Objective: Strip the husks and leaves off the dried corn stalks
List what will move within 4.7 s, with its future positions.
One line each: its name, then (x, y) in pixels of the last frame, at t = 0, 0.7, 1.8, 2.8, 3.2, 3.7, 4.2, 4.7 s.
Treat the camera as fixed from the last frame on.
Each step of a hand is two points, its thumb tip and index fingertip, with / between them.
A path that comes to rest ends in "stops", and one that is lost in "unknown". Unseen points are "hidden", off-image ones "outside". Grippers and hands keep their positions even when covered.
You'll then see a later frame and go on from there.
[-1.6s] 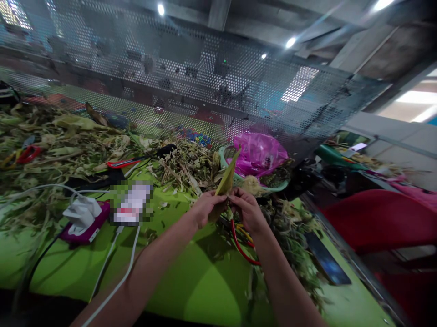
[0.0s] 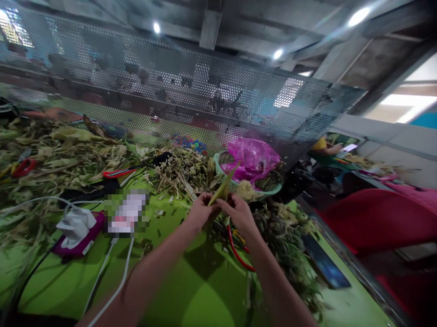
dried corn stalk with husks: (218, 196) (219, 199) (220, 199) (216, 196) (197, 190) (182, 184) (213, 191) (215, 194)
long yellow-green corn leaf: hidden hidden hidden hidden (222, 197) (325, 213) hidden hidden
left hand: (224, 204)/(214, 201) (215, 195)/(213, 205) (216, 201)/(218, 204) (213, 197)/(212, 199) (202, 189)/(201, 191) (192, 183)/(189, 188) (216, 196)/(213, 198) (218, 202)/(217, 203)
right hand: (220, 199)/(221, 197) (226, 197)/(226, 195) (222, 202)/(221, 200) (215, 201)/(215, 196) (220, 211)/(219, 205) (299, 211)/(295, 214) (225, 198)/(219, 195) (222, 199)/(223, 199)

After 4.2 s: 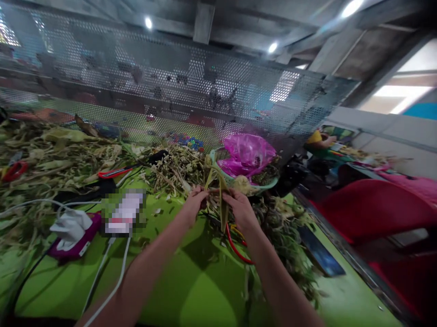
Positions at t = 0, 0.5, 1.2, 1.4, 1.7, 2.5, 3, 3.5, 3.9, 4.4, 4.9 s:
dried corn stalk with husks: (209, 187) (211, 190) (212, 190) (213, 189) (213, 190) (208, 188) (198, 185) (189, 182) (210, 189) (209, 187) (204, 187)
long yellow-green corn leaf: hidden hidden hidden hidden hidden (218, 183) (264, 191) (284, 187) hidden hidden hidden
right hand: (221, 193)/(216, 191) (218, 194)/(219, 194) (217, 197)/(217, 195) (216, 197)/(216, 196) (217, 197)/(216, 197) (215, 195)/(216, 194) (258, 195)/(257, 197) (266, 190)/(264, 189) (217, 194)/(219, 191) (216, 196)/(218, 197) (213, 198)/(214, 198)

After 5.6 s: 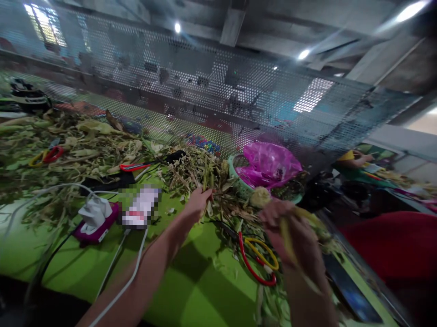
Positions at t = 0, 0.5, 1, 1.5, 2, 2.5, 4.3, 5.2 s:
dried corn stalk with husks: (205, 187) (231, 199) (234, 204) (221, 193) (215, 193) (218, 196) (239, 209) (241, 203)
left hand: (213, 190)/(213, 196) (235, 208)/(238, 206) (232, 221)/(241, 214) (230, 200)/(231, 201) (224, 191)/(227, 194) (230, 197)/(231, 202) (239, 214)/(241, 201) (240, 209)/(238, 214)
right hand: (289, 215)/(286, 217) (235, 204)/(237, 204) (242, 202)/(244, 200) (238, 203)/(237, 197) (223, 208)/(222, 203) (222, 208)/(220, 207) unknown

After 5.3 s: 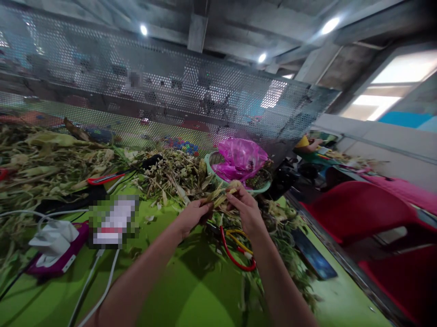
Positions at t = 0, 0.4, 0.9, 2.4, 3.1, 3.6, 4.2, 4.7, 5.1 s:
dried corn stalk with husks: (216, 198) (214, 199) (218, 205) (209, 198) (192, 199) (187, 198) (193, 199) (199, 205) (199, 205)
red and yellow scissors: (236, 245) (236, 245) (236, 245) (236, 245) (243, 231) (247, 229) (244, 228) (238, 227) (239, 227)
left hand: (216, 203)/(216, 208) (217, 202)/(218, 207) (221, 207)/(225, 220) (211, 197)/(207, 201) (198, 192)/(201, 192) (192, 188)/(194, 186) (199, 192)/(197, 192) (206, 202)/(205, 201) (207, 203)/(205, 202)
right hand: (228, 193)/(229, 194) (222, 197)/(224, 195) (228, 194)/(229, 191) (227, 198)/(226, 191) (247, 239)/(236, 219) (242, 230)/(237, 212) (234, 224)/(231, 211) (230, 223)/(226, 214) (229, 224)/(227, 218)

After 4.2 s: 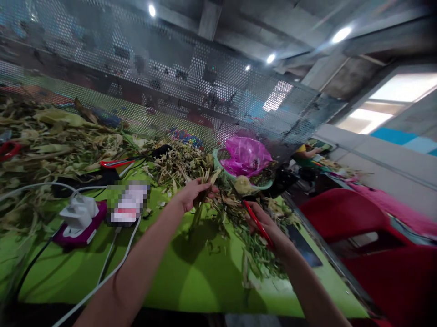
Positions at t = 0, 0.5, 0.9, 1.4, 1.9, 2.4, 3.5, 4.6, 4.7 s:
dried corn stalk with husks: (206, 189) (212, 195) (212, 195) (211, 192) (214, 193) (218, 194) (223, 187) (234, 185) (234, 186)
red and yellow scissors: (253, 218) (250, 216) (250, 217) (242, 218) (234, 224) stops
left hand: (213, 184)/(211, 183) (220, 193)/(217, 192) (221, 194)/(217, 193) (220, 188)/(222, 192) (221, 190)/(223, 196) (225, 194)/(223, 202) (221, 189)/(218, 196) (206, 178)/(204, 179) (214, 181)/(212, 181)
right hand: (244, 214)/(239, 203) (242, 213)/(236, 205) (241, 214)/(236, 209) (235, 216)/(233, 206) (234, 188)/(228, 181) (221, 187)/(221, 186) (230, 188)/(229, 179) (261, 178)/(256, 182) (256, 179)/(252, 182)

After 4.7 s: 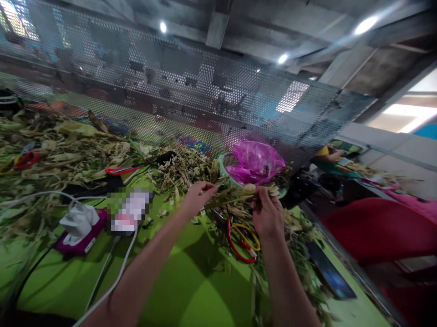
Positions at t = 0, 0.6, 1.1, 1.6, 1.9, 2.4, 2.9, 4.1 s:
dried corn stalk with husks: (238, 195) (235, 197) (238, 198) (238, 200) (236, 200) (234, 190) (214, 183) (217, 187)
left hand: (215, 190)/(215, 190) (211, 189)/(209, 198) (214, 192)/(222, 181) (228, 203)/(228, 212) (224, 204)/(224, 213) (217, 198)/(219, 205) (214, 187)/(213, 196) (219, 192)/(215, 200)
right hand: (262, 189)/(258, 191) (260, 189)/(257, 192) (252, 191)/(249, 194) (259, 189)/(256, 193) (255, 189)/(253, 192) (251, 190)/(251, 187) (238, 197)/(237, 197) (228, 198)/(227, 187)

